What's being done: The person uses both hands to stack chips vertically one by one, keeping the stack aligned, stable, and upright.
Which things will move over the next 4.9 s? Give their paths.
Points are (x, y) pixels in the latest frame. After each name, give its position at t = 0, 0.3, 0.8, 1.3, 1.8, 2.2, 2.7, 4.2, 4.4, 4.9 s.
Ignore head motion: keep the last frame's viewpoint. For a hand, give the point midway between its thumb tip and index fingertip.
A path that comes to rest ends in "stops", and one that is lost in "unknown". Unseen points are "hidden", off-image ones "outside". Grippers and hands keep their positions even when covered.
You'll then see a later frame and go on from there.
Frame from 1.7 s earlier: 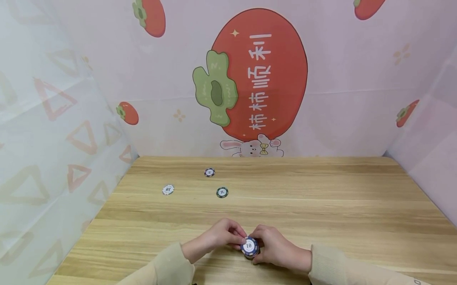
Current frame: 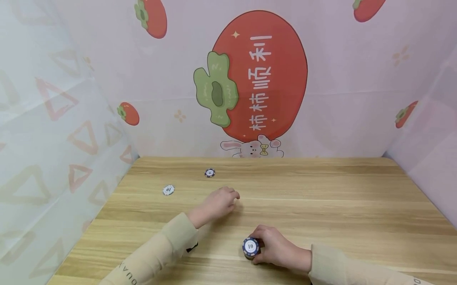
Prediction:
green poker chip marked 20: (223, 193) (224, 193) (224, 193) (223, 194) (221, 197) (223, 203) (225, 214) (242, 241) (244, 243) (247, 245)
left hand: (233, 203) (229, 197) (223, 195) (220, 194) (220, 196) (220, 202) (223, 213) (237, 237) (238, 240) (241, 243)

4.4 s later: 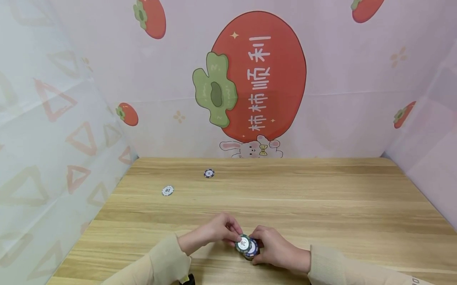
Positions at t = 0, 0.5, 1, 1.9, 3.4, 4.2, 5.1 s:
left hand: (238, 240) (240, 243) (242, 244) (232, 229) (212, 175) (209, 177) (209, 182)

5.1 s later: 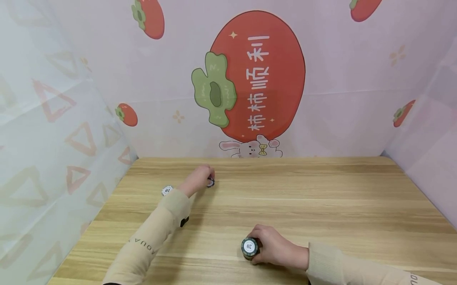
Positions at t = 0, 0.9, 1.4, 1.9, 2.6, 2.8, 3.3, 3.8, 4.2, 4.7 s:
blue poker chip marked 10: (210, 182) (220, 200) (224, 211) (229, 225) (239, 239) (241, 241) (243, 243) (248, 245) stops
left hand: (209, 181) (219, 200) (223, 212) (228, 226) (236, 236) (237, 239) (238, 242) (241, 243) (241, 244) (239, 235)

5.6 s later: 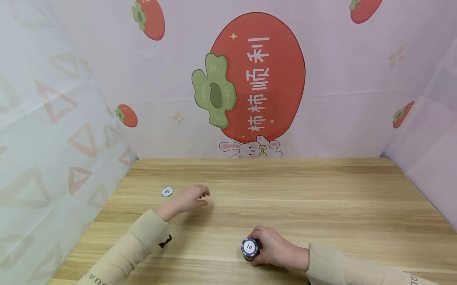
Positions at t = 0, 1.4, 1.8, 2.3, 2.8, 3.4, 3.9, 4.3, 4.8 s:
white poker chip marked 10: (167, 192) (170, 190) (170, 191) (169, 194) (180, 199) (199, 208) (213, 217) (223, 225) (228, 236)
left hand: (204, 201) (168, 191) (167, 192) (166, 192) (176, 197) (197, 208) (211, 219) (221, 227) (228, 234)

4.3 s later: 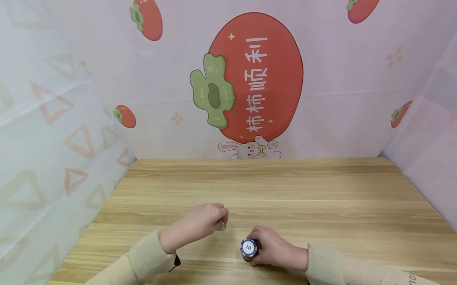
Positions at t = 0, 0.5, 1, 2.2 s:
white poker chip marked 10: (221, 226) (226, 236) (235, 242) hidden
left hand: (220, 227) (226, 234) (232, 238) unknown

